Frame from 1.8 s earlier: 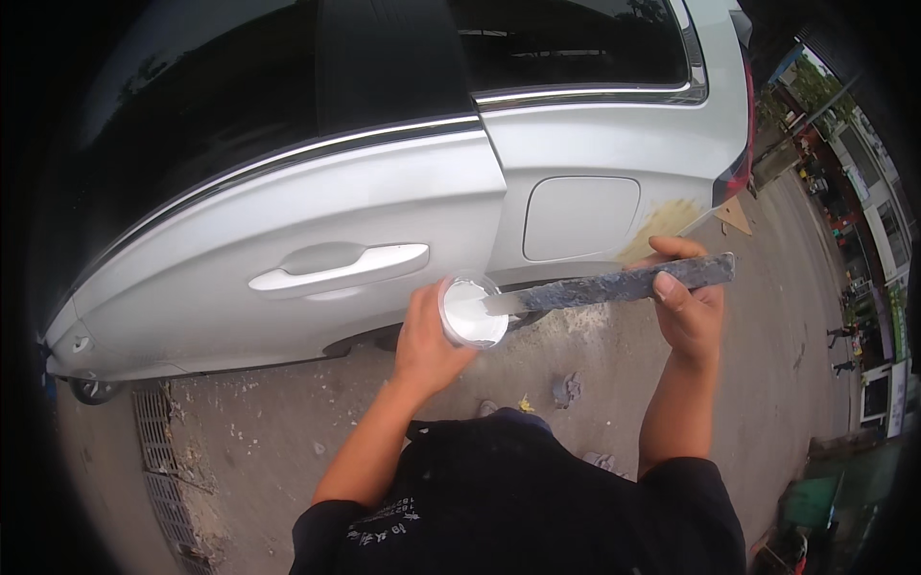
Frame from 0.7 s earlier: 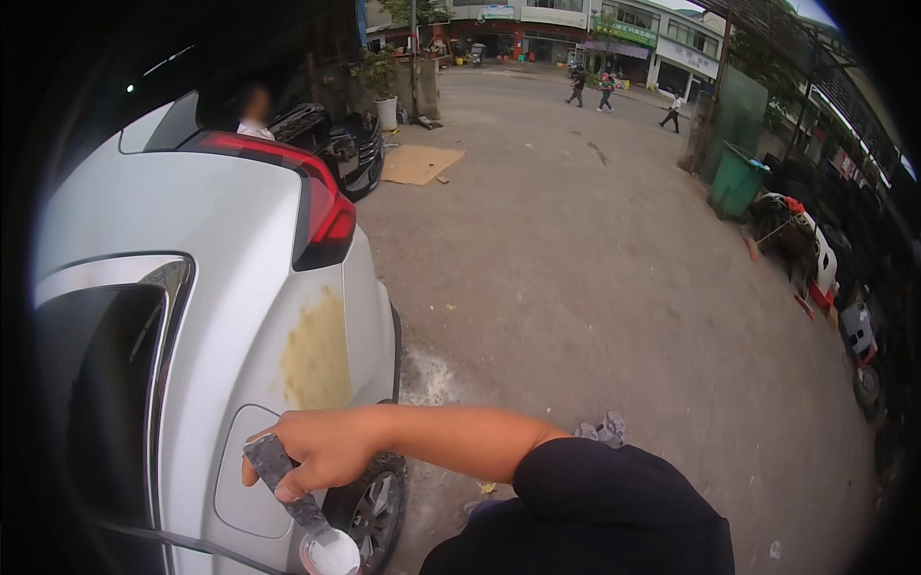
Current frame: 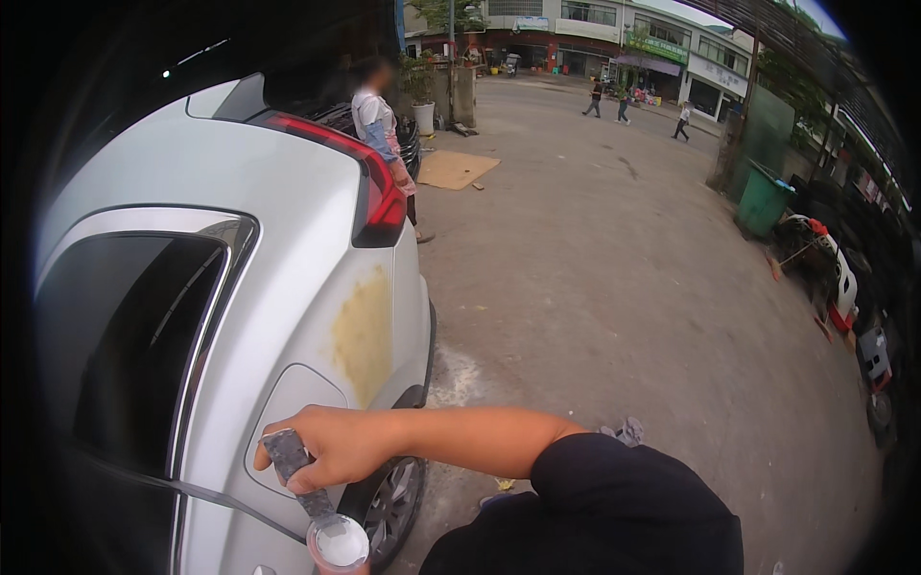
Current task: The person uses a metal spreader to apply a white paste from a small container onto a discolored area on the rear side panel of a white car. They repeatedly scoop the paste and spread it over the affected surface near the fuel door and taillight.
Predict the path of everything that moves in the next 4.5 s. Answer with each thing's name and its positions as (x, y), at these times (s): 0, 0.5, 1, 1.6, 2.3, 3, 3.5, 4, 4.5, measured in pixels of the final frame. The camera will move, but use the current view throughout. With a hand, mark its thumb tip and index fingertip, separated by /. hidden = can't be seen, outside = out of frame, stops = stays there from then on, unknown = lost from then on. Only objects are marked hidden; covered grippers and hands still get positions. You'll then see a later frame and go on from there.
clear plastic cup of white paint: (338, 543) (342, 543) (333, 546) (344, 546) (294, 544) (279, 540) (277, 543) (276, 541) (286, 541)
long flat metal spreader: (304, 482) (312, 485) (303, 487) (294, 511) (298, 452) (290, 441) (292, 442) (290, 441) (300, 451)
left hand: (363, 548)/(315, 527) (364, 551)/(314, 537) (357, 552)/(303, 540) (370, 562)/(315, 531) (317, 549)/(269, 546) (297, 541)/(255, 544) (295, 542)/(255, 543) (294, 544)/(255, 544) (307, 543)/(264, 545)
right hand: (300, 489)/(270, 464) (302, 479)/(280, 452) (297, 467)/(269, 429) (297, 499)/(258, 470) (282, 389)/(270, 353) (302, 365)/(288, 337) (306, 367)/(291, 341) (305, 366)/(291, 344) (312, 371)/(297, 344)

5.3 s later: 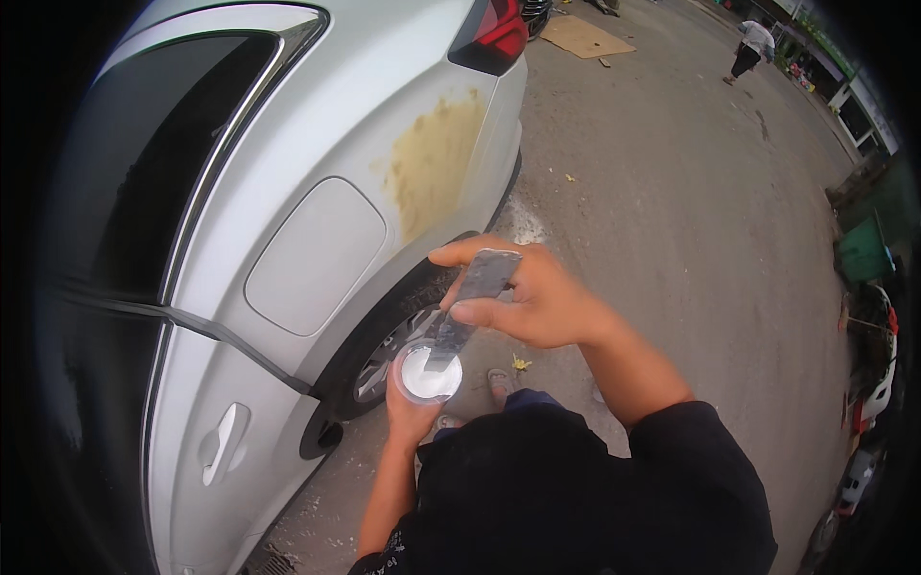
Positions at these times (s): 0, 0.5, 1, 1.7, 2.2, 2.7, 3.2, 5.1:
clear plastic cup of white paint: (429, 372) (503, 388) (535, 331) (561, 273) (551, 238) (600, 223) (615, 205) (600, 270)
long flat metal spreader: (465, 310) (612, 342) (599, 212) (538, 130) (503, 118) (506, 135) (548, 119) (484, 294)
left hand: (447, 389)/(409, 350) (510, 414)/(499, 363) (556, 358)/(534, 306) (593, 284)/(543, 251) (579, 244)/(530, 222) (617, 211)/(578, 218) (631, 203)/(597, 199) (604, 248)/(579, 285)
right hand: (461, 319)/(436, 258) (609, 361)/(620, 292) (757, 349)/(742, 306) (708, 291)/(706, 265) (682, 238)/(675, 217) (682, 177)/(670, 162) (650, 131)/(632, 126) (516, 157)/(510, 158)

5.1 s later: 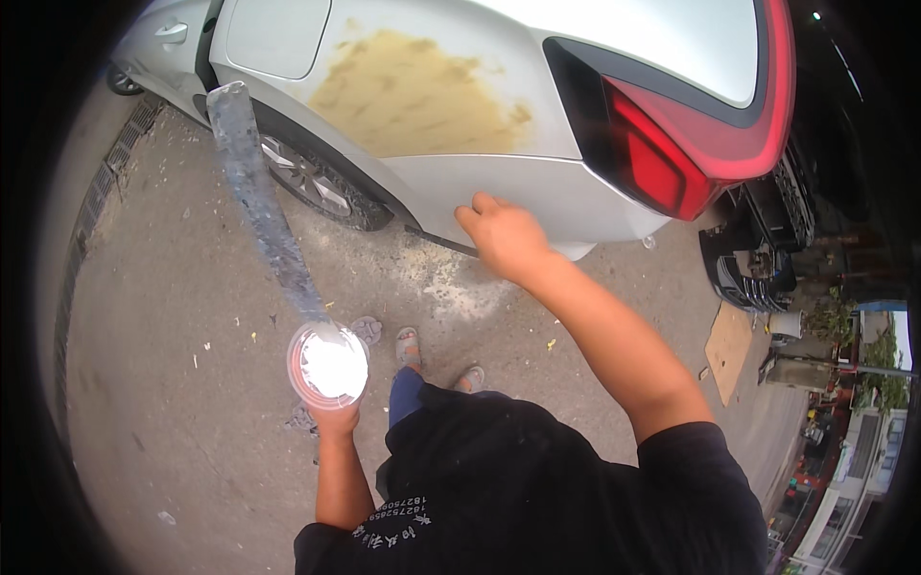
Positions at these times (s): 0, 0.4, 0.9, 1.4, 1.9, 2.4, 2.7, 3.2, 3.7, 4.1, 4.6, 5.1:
clear plastic cup of white paint: (328, 365) (324, 364) (280, 342) (295, 337) (395, 372) (541, 362) (544, 340) (514, 291) (512, 253) (499, 224) (505, 211) (497, 206)
long flat metal spreader: (266, 213) (255, 218) (179, 270) (182, 230) (335, 200) (614, 251) (626, 255) (622, 279) (633, 245) (620, 219) (628, 204) (627, 200)
left hand: (362, 371)/(303, 337) (356, 365)/(311, 333) (318, 345)/(263, 316) (335, 337)/(275, 308) (442, 385)/(386, 349) (560, 383)/(534, 335) (547, 364)/(537, 312) (510, 319)/(503, 262) (511, 283)/(494, 225) (506, 251)/(483, 197) (514, 232)/(489, 188) (510, 229)/(480, 187)
right hand: (477, 233)/(470, 223) (481, 227)/(469, 206) (509, 366)/(496, 357) (537, 381)/(530, 368) (572, 373)/(566, 354) (664, 320)/(666, 281) (685, 287)/(683, 239) (645, 280)/(648, 230) (660, 242)/(667, 198) (675, 220)/(678, 192) (694, 216)/(696, 188) (696, 216)/(699, 185)

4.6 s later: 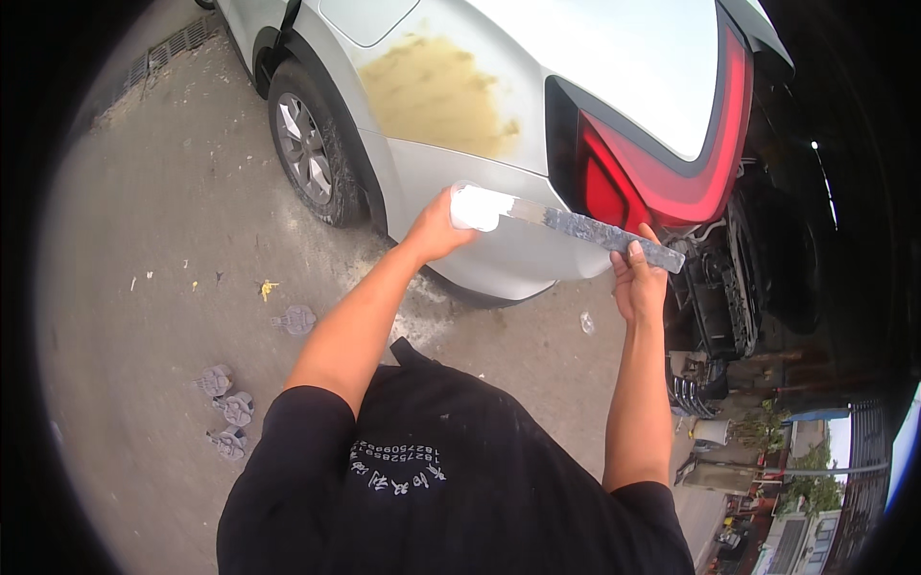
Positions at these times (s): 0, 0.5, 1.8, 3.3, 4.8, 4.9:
clear plastic cup of white paint: (473, 210) (468, 203) (474, 225) (470, 205) (475, 390) (476, 400)
long flat metal spreader: (578, 227) (579, 221) (616, 240) (612, 223) (581, 371) (577, 386)
left hand: (476, 229)/(467, 188) (474, 225)/(460, 185) (495, 246)/(461, 206) (487, 229)/(453, 191) (492, 396)/(473, 359) (495, 406)/(475, 369)
right hand: (634, 243)/(640, 226) (635, 239)/(643, 221) (643, 238)/(647, 210) (646, 228)/(654, 205) (584, 381)/(581, 351) (580, 395)/(577, 365)

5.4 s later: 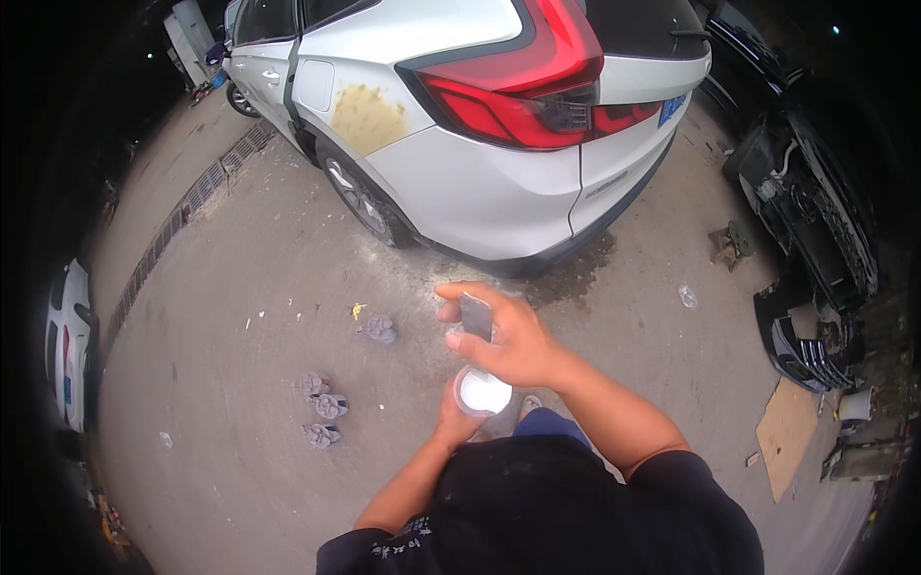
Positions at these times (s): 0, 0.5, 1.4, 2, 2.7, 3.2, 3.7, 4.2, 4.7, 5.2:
clear plastic cup of white paint: (484, 391) (549, 393) (497, 422) (486, 424) (490, 401) (416, 321) (364, 266) (431, 215) (448, 212) (448, 208)
long flat metal spreader: (478, 325) (504, 299) (395, 359) (377, 364) (389, 338) (336, 264) (309, 212) (443, 129) (454, 115) (469, 142)
left hand: (497, 403)/(475, 369) (561, 412)/(531, 372) (523, 425)/(474, 409) (515, 426)/(473, 410) (514, 406)/(465, 391) (436, 330)/(394, 311) (381, 275)/(346, 257) (437, 231)/(418, 197) (440, 235)/(440, 188) (445, 229)/(440, 187)
right hand: (455, 342)/(443, 290) (660, 299)/(645, 277) (654, 350)/(651, 329) (648, 344)/(647, 325) (635, 346)/(634, 322) (556, 292)/(553, 275) (473, 216)/(474, 216) (457, 143)/(459, 109) (448, 117)/(466, 85) (477, 134)/(479, 111)

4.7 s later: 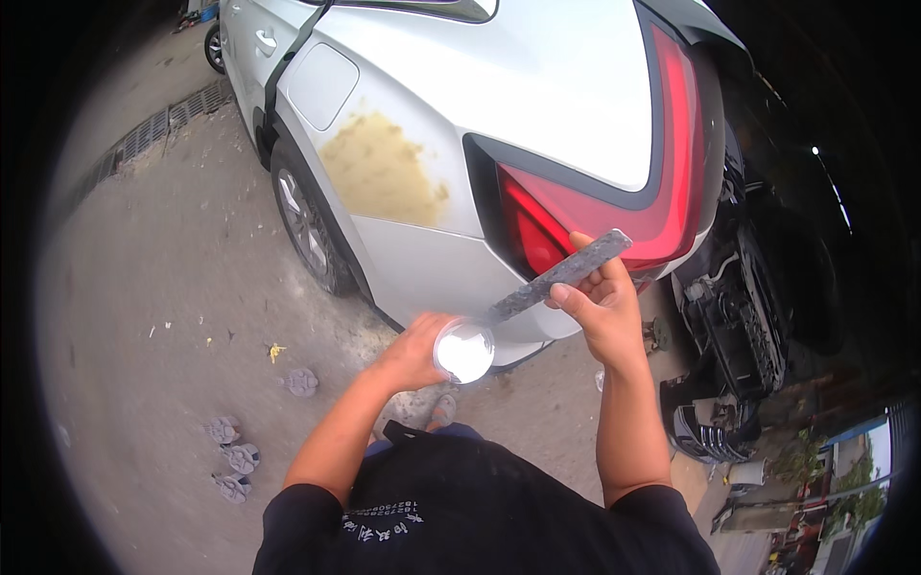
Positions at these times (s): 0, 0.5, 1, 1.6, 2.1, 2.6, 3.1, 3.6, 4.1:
clear plastic cup of white paint: (465, 351) (458, 337) (433, 319) (434, 296) (444, 282) (442, 276) (468, 303) (482, 305) (470, 299)
long flat metal spreader: (551, 282) (554, 319) (516, 317) (536, 308) (548, 292) (549, 288) (553, 291) (568, 296) (562, 287)
left hand: (448, 371)/(462, 319) (450, 361)/(454, 308) (416, 341)/(424, 290) (425, 319)/(425, 271) (442, 305)/(439, 263) (442, 299)/(438, 261) (464, 323)/(453, 276) (481, 325)/(462, 282) (467, 318)/(454, 277)
right hand: (552, 290)/(570, 238) (571, 320)/(571, 278) (537, 316)/(553, 285) (590, 315)/(605, 290) (616, 303)/(625, 279) (618, 305)/(628, 280) (588, 288)/(601, 253) (602, 291)/(609, 259) (594, 284)/(606, 249)

